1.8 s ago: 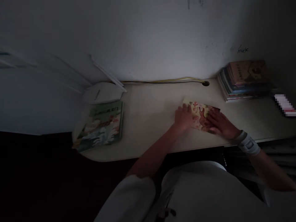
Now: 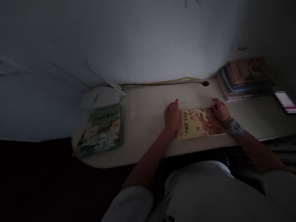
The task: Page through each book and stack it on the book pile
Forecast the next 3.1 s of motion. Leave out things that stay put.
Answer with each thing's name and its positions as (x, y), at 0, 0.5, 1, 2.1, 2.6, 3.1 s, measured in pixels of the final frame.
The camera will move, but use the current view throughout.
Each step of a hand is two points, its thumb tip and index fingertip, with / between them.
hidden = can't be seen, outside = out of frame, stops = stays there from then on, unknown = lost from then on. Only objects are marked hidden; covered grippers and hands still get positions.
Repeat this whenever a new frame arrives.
left hand: (179, 111)/(178, 101) (188, 118)/(183, 110) (180, 109)/(180, 101) (201, 116)/(198, 108) (195, 116)/(193, 107) (185, 109)/(181, 109)
right hand: (213, 106)/(211, 102) (214, 105)/(211, 106) (215, 103)/(215, 102) (210, 106)/(217, 106) (200, 117)/(203, 107) (203, 116)/(206, 107)

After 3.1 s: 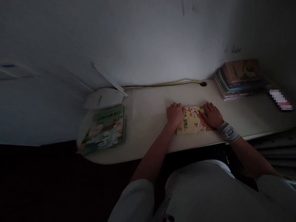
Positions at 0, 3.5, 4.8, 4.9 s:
yellow picture book: (196, 119) (244, 69) stops
left hand: (184, 108)/(180, 108) (184, 98)/(181, 90) (145, 137)/(141, 130) (148, 139)/(135, 131)
right hand: (201, 114)/(204, 106) (236, 77)/(235, 70) (194, 123)/(190, 114) (191, 126)/(187, 117)

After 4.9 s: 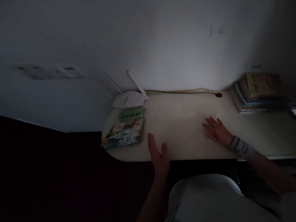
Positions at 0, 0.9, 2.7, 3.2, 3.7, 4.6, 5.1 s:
green picture book: (126, 127) (126, 127) (148, 114) (191, 117) (197, 120) (205, 122) (198, 129)
clear plastic book cover: (190, 131) (194, 126) (197, 131) (202, 126) stops
left hand: (165, 142)/(155, 132) (195, 146)/(192, 134) (140, 118)/(143, 122) (188, 118)/(190, 124) (197, 120)/(197, 127) (196, 121)/(195, 128) (173, 131)/(172, 126)
right hand: (205, 135)/(202, 126) (217, 118)/(218, 110) (210, 143)/(209, 133) (204, 137)/(201, 123) (203, 137)/(200, 123) (217, 124)/(218, 107) (226, 133)/(225, 121)

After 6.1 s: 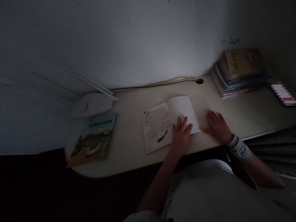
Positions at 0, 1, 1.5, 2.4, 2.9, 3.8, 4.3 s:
green picture book: (170, 122) (173, 123) (176, 123) (179, 124) (186, 122) (191, 120) (191, 121)
clear plastic book cover: (183, 120) (184, 121) (184, 121) (185, 123) (186, 122) (190, 121) (190, 121)
left hand: (185, 133)/(191, 126) (192, 132)/(197, 125) (195, 134)/(201, 127) (197, 139)/(203, 133) (188, 138)/(179, 121) (169, 130)/(162, 123) (169, 129)/(163, 122)
right hand: (204, 128)/(205, 116) (209, 123)/(205, 116) (209, 123)/(205, 116) (203, 122)/(204, 111) (201, 121)/(202, 109) (191, 131)/(185, 121) (180, 135)/(180, 119)

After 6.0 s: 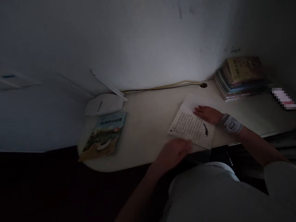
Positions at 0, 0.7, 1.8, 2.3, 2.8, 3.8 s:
green picture book: (197, 119) (196, 113) (194, 120) (193, 119) (191, 118) (196, 120)
clear plastic book cover: (196, 122) (196, 114) (194, 123) (194, 123) (190, 118) (193, 121)
right hand: (200, 117)/(193, 113) (209, 103)/(208, 97) (200, 129)/(195, 121) (191, 133)/(189, 125) (188, 119)/(190, 121) unknown

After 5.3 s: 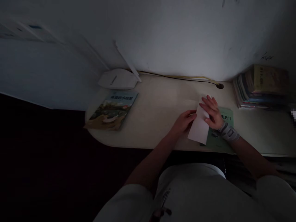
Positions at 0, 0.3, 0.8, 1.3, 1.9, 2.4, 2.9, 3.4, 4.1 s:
left hand: (195, 112)/(198, 111) (192, 121)/(186, 111) (195, 123)/(185, 111) (192, 123)/(185, 110) (190, 123)/(187, 113) (186, 120)/(186, 114) (185, 121)/(186, 115) (192, 124)/(188, 114) (189, 122)/(188, 114)
right hand: (201, 119)/(197, 106) (198, 126)/(195, 122) (197, 125)/(196, 123) (193, 136)/(191, 126) (196, 136)/(193, 133) (190, 149)/(189, 133) (195, 121)/(195, 116) (195, 123)/(192, 118) (190, 142)/(189, 134)

